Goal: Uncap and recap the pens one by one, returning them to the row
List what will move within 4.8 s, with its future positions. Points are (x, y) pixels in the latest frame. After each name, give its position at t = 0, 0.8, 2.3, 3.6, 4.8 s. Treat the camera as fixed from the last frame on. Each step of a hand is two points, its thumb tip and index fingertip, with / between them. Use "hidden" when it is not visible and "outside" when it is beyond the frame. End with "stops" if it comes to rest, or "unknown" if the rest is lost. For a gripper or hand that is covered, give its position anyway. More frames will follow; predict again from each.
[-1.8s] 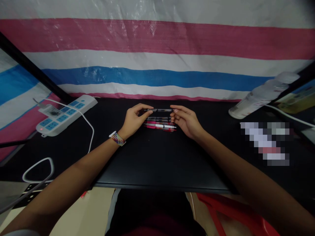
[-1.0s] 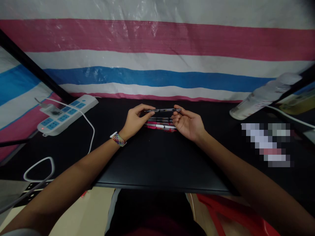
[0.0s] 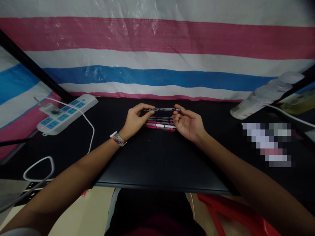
black gel pen: (164, 109) (164, 110) (165, 109) (161, 115) (161, 117)
left hand: (155, 112)/(155, 108) (155, 112)/(155, 109) (155, 113)/(156, 109) (148, 114)/(152, 112) (154, 108)/(158, 110)
right hand: (180, 109)/(175, 106) (180, 109)/(178, 105) (182, 105)/(177, 104) (174, 116)/(167, 115) (171, 111)/(166, 110)

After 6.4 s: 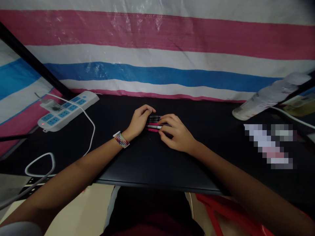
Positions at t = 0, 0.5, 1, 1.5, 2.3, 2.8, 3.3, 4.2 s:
red gel pen: (155, 130) (155, 134) (166, 116) (165, 113) (166, 110) (164, 108) stops
left hand: (152, 108)/(155, 113) (153, 108)/(155, 113) (160, 114)/(162, 114) (154, 107)/(152, 120) (157, 109)/(155, 113) (154, 108)/(153, 108) (149, 105)/(150, 105) (146, 97)/(145, 114)
right hand: (160, 132)/(159, 136) (159, 135)/(156, 137) (170, 115)/(168, 112) (171, 114)/(171, 110) (174, 111)/(174, 107) (177, 109)/(177, 106) (184, 108)/(182, 104) (183, 108)/(183, 104)

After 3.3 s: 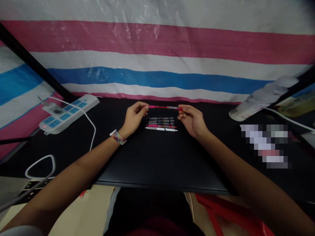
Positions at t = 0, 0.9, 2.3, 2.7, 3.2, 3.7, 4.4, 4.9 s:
left hand: (149, 107)/(149, 107) (145, 100)/(144, 116) (154, 110)/(153, 116) (155, 111)/(155, 109) (155, 113)/(155, 105) (155, 112)/(155, 110) (155, 112)/(156, 109) (155, 110)/(155, 108)
right hand: (181, 110)/(180, 106) (181, 109)/(181, 106) (175, 114)/(173, 110) (174, 113)/(174, 110) (173, 112)/(173, 109) (172, 113)/(172, 109) (173, 113)/(172, 109) (180, 108)/(167, 104)

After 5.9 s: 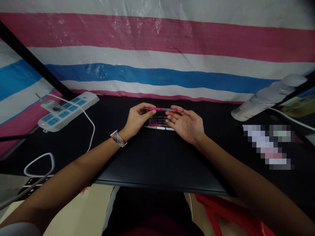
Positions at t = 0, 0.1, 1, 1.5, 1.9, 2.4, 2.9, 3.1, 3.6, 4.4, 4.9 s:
red gel pen: (163, 109) (163, 110) (165, 110) (165, 110) (165, 109) (165, 109) (165, 109) (165, 109) (165, 109) (162, 115) (162, 116)
right hand: (181, 110)/(172, 107) (181, 110)/(174, 108) (183, 110)/(175, 107) (183, 108)/(174, 106) (184, 105)/(172, 104) (182, 104)/(174, 104) (183, 104)/(173, 103) (183, 105)/(174, 104) (182, 104)/(173, 103) (172, 114)/(168, 116) (170, 116)/(166, 117)

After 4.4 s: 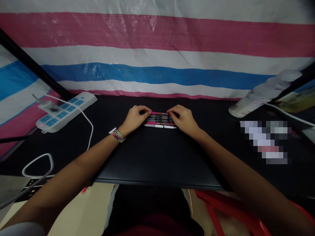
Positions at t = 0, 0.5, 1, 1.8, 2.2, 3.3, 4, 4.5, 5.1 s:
white pen: (160, 126) (160, 126) (160, 126) (160, 126) (160, 126) (156, 133) (164, 114) (160, 110) (161, 109)
left hand: (151, 112)/(152, 112) (153, 115)/(153, 113) (153, 116)/(154, 113) (151, 106)/(155, 106) (150, 106)/(155, 108) (148, 105)/(152, 110) (157, 112)/(155, 115) (152, 107)/(150, 113) (151, 105)/(151, 112)
right hand: (170, 113)/(166, 115) (168, 115)/(165, 115) (169, 117)/(164, 115) (172, 105)/(166, 106) (169, 108)/(164, 110) (156, 133)/(155, 132) (170, 112)/(168, 111) (170, 110)/(170, 109) (171, 108)/(171, 106)

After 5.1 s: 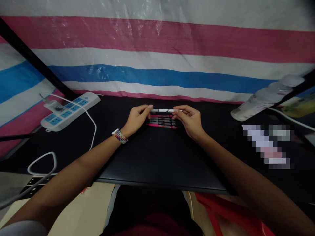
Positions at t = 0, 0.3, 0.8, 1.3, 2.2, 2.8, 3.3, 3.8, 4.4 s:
white pen: (164, 111) (164, 110) (162, 111) (170, 106) (173, 106) (175, 105) (175, 105) (165, 108) (164, 111)
left hand: (154, 106)/(154, 113) (155, 108)/(156, 107) (150, 102)/(147, 116) (149, 105)/(147, 103) (147, 104)/(145, 100) (147, 103)/(146, 100) (146, 103)/(146, 100) (151, 106)/(150, 111) (152, 106)/(149, 117)
right hand: (174, 110)/(174, 108) (175, 109)/(175, 107) (174, 109)/(174, 108) (180, 107)/(179, 105) (183, 106)/(182, 104) (185, 106)/(184, 103) (186, 105)/(185, 103) (177, 109)/(176, 107) (173, 111)/(173, 108)

